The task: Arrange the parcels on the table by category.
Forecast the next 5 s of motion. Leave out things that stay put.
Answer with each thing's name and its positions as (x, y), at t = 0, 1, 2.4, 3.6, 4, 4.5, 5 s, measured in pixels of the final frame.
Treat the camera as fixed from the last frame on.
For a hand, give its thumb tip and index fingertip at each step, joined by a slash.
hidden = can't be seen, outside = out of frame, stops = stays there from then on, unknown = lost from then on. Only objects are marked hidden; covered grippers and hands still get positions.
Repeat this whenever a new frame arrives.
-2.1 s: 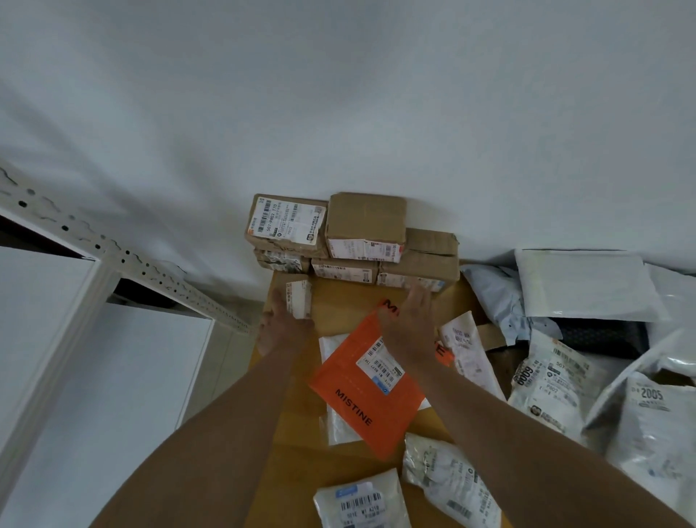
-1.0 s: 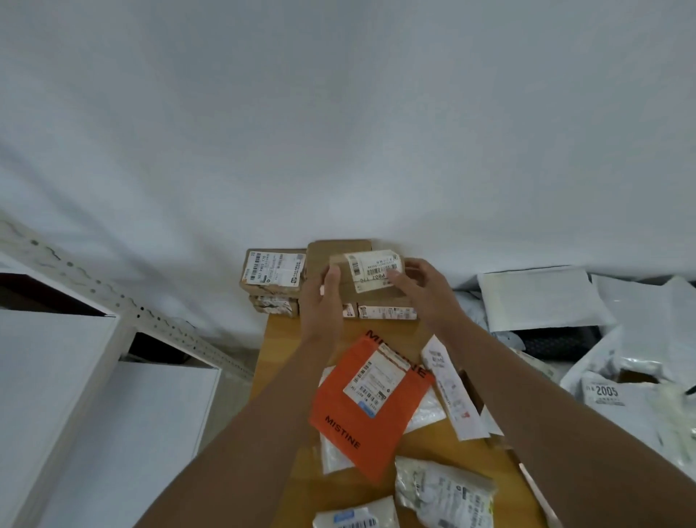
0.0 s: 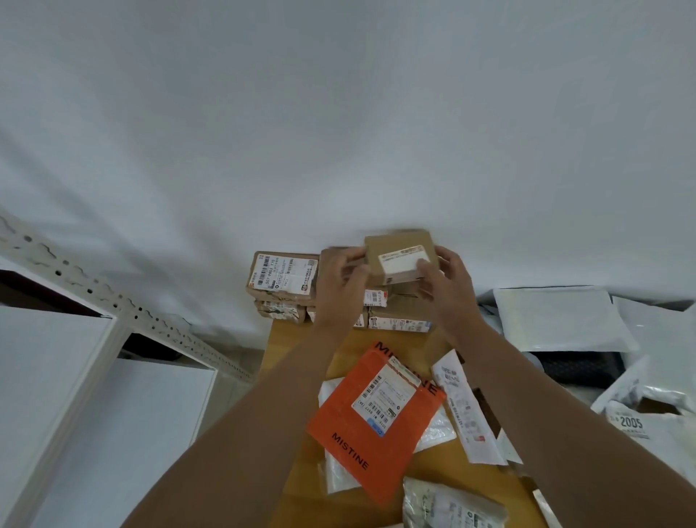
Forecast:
small cardboard box with white label: (400, 258) (300, 367) (302, 361) (302, 361) (294, 357) (273, 250) (277, 247)
left hand: (363, 266)/(366, 251) (281, 362)/(280, 360) (249, 285)/(242, 275) (276, 337)/(263, 338) (268, 342)/(273, 348) (242, 242)/(244, 246) (246, 245)/(248, 238)
right hand: (421, 263)/(427, 249) (314, 371)/(317, 363) (348, 298)/(352, 269) (328, 356)/(329, 348) (314, 366)/(315, 351) (294, 275)/(294, 256) (298, 259)/(304, 227)

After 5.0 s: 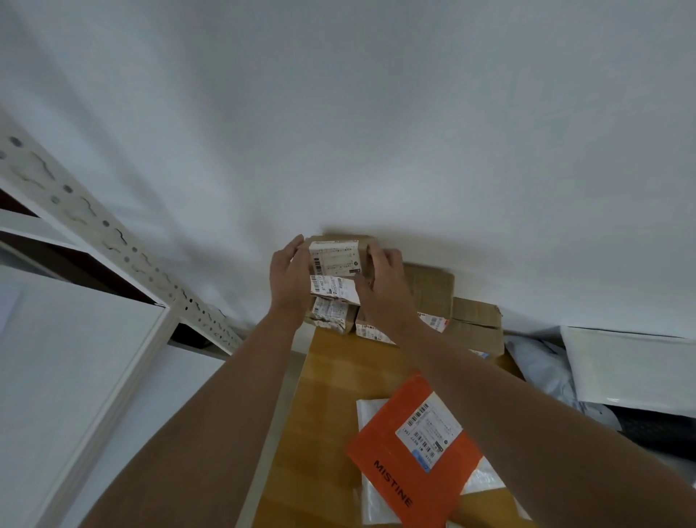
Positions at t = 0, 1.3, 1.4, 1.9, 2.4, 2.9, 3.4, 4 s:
small cardboard box with white label: (338, 257) (328, 246) stops
orange MISTINE mailer: (419, 449) (419, 449) (419, 449) (408, 439) (404, 435) (391, 428) stops
flat white envelope with red logo: (531, 466) (531, 466) (531, 466) (531, 466) (523, 464) (466, 443) stops
puffy white parcel marked 6009: (617, 483) (617, 483) (617, 483) (617, 483) (617, 483) (586, 488) (579, 480) (579, 480)
left hand: (306, 252)/(307, 243) (302, 261)/(276, 258) (306, 289)/(283, 285) (389, 447)/(355, 424) (459, 484)/(442, 436) (582, 520)/(561, 470) outside outside
right hand: (360, 272)/(368, 239) (384, 300)/(385, 274) (406, 333)/(400, 327) (410, 464)/(425, 434) (510, 523)/(525, 472) outside/(620, 525) outside outside

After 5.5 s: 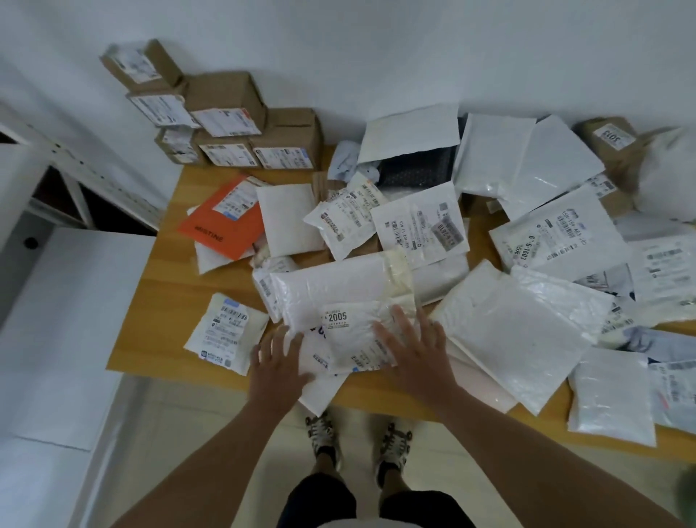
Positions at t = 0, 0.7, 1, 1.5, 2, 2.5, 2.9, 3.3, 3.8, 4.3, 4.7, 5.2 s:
orange MISTINE mailer: (231, 216) (231, 216) (231, 216) (231, 216) (231, 216) (226, 209) (235, 205) (228, 195) (227, 215) (226, 212) (206, 206) (211, 203)
white padded mailer with large label: (212, 250) (212, 250) (212, 250) (212, 250) (212, 250) (212, 250) (199, 226) (146, 184) (179, 206) stops
white plastic parcel marked 2005: (364, 334) (286, 343) (271, 336) (287, 343) (285, 339) (294, 368) stops
long white padded parcel: (340, 285) (340, 285) (340, 285) (255, 279) (290, 306) (249, 262) stops
white Deeyeo envelope: (321, 376) (248, 357) (236, 353) (244, 333) (262, 347) (266, 364) stops
left hand: (311, 401)/(297, 345) (236, 353)/(201, 316) (210, 335)/(185, 309) (240, 365)/(244, 326) (231, 332)/(227, 304) (166, 247)/(160, 219) (190, 241)/(194, 209) (129, 197)/(135, 203) (161, 197)/(162, 203) (175, 193)/(169, 190) stops
right hand: (382, 364)/(381, 326) (283, 373)/(287, 329) (261, 363)/(270, 317) (290, 294)/(284, 274) (280, 325)/(297, 298) (199, 248)/(209, 209) (214, 229)/(229, 206) (208, 220)/(227, 192) (215, 250)/(217, 215) (217, 252)/(219, 214) (204, 249)/(200, 207) (204, 249)/(205, 212)

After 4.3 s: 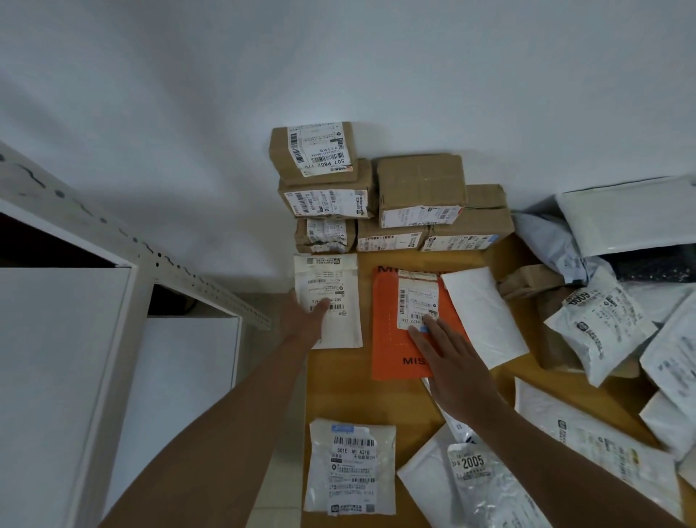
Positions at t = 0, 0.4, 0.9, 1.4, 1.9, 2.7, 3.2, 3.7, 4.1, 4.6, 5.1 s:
orange MISTINE mailer: (413, 322) (390, 318) (381, 308) (392, 310) (385, 310) (397, 310) (395, 309) (400, 311) (392, 308) (393, 308) (387, 308)
white padded mailer with large label: (327, 300) (322, 300) (317, 298) (304, 308) (324, 304) stops
flat white envelope with red logo: (485, 316) (485, 316) (485, 316) (485, 316) (485, 316) (485, 316) (485, 316) (485, 316) (487, 319) (508, 333) (445, 332)
small white mailer marked 59-6-2614: hidden (444, 315) (444, 315) (444, 315) (444, 315) (444, 315) (444, 315) (444, 315) (440, 322) (459, 337) (481, 297)
small crumpled white parcel: (448, 412) (448, 412) (448, 412) (448, 412) (448, 412) (459, 377) (471, 381) (489, 402) (499, 404) stops
left hand: (328, 298)/(307, 289) (327, 303)/(303, 292) (328, 300)/(307, 291) (275, 322)/(288, 310) (318, 296)/(308, 300) (372, 330)/(338, 292) (394, 371)/(366, 315) (426, 365)/(397, 311) (410, 367)/(400, 314) (412, 364)/(399, 315) (436, 315)/(431, 322)
right hand: (415, 378)/(414, 330) (394, 375)/(390, 325) (381, 369)/(375, 320) (396, 370)/(388, 325) (378, 369)/(375, 322) (427, 376)/(463, 342) (445, 384)/(475, 334) (462, 380)/(486, 340) (438, 343)/(443, 299) (479, 341)/(465, 333) (495, 300)/(485, 281)

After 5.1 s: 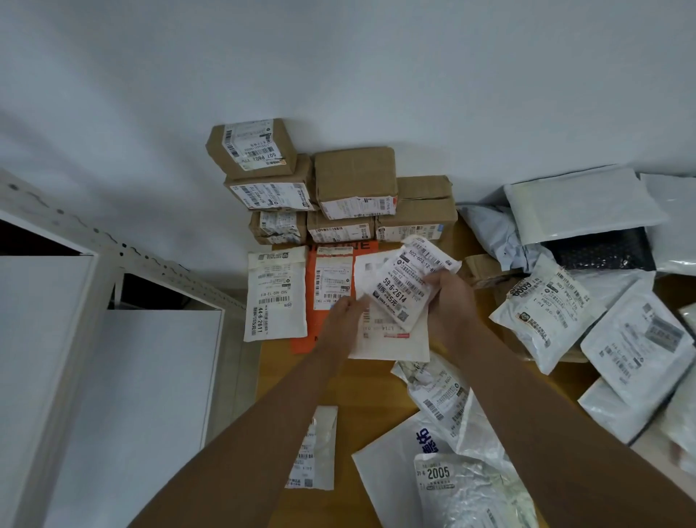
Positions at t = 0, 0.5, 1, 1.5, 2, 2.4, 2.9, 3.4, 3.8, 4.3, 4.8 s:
flat white envelope with red logo: (386, 316) (368, 287) (381, 278) (384, 280) stops
small white mailer marked 59-6-2614: (412, 281) (418, 307) (418, 315) (422, 315) (423, 315) (413, 308) (330, 338) (277, 358) (279, 359) (274, 355) (274, 355)
white mailer with blue-tab label: (312, 449) (312, 449) (312, 449) (312, 449) (312, 449) (312, 449) (312, 449) (312, 449) (312, 449) (298, 434) (283, 431)
left hand: (369, 298)/(370, 305) (350, 291)/(341, 275) (369, 291)/(360, 270) (373, 296)/(367, 271) (385, 319)/(381, 294) (399, 298)/(391, 287) (303, 324)/(308, 323) (243, 354)/(248, 355) (243, 359)/(244, 355) (254, 418)/(249, 416) (250, 417)/(227, 398)
right hand: (421, 283)/(415, 265) (425, 292)/(415, 292) (410, 307)/(423, 295) (420, 304)/(435, 293) (424, 301)/(436, 292) (426, 290)/(424, 288) (350, 326)/(355, 310) (300, 343)/(298, 349) (312, 353)/(313, 360) (285, 426)/(321, 407) (302, 419)/(329, 399)

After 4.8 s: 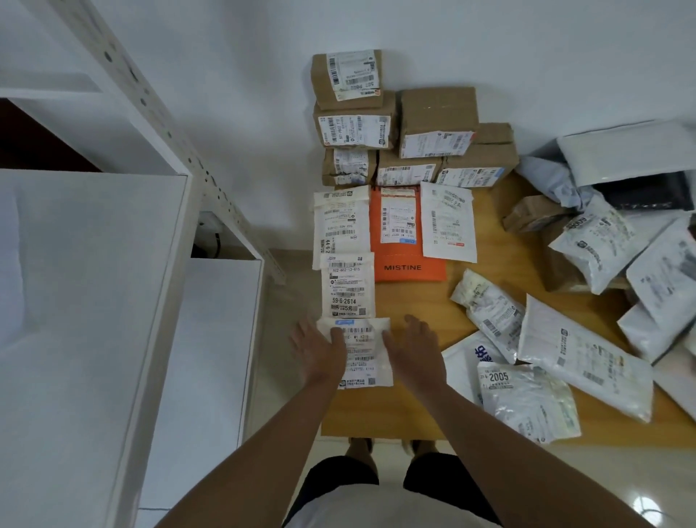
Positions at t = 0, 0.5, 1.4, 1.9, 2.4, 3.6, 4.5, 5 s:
white plastic parcel marked 2005: (527, 401) (529, 412) (508, 383) (531, 381) (551, 390) (554, 395) stops
white Deeyeo envelope: (468, 367) (462, 370) (466, 381) (459, 387) (478, 402) (440, 413) (381, 425) (369, 422)
left hand: (337, 331)/(312, 315) (526, 450)/(526, 371) (501, 380)/(466, 347) (469, 461)/(470, 377) (483, 371)/(478, 377) (349, 354)/(312, 352) (345, 353)/(335, 352) (329, 365)/(339, 355)
right hand: (387, 332)/(405, 320) (531, 379)/(576, 333) (523, 420)/(521, 383) (517, 412)/(521, 361) (554, 350)/(534, 376) (484, 407)/(485, 385) (436, 447)/(426, 456) (422, 448)/(410, 456)

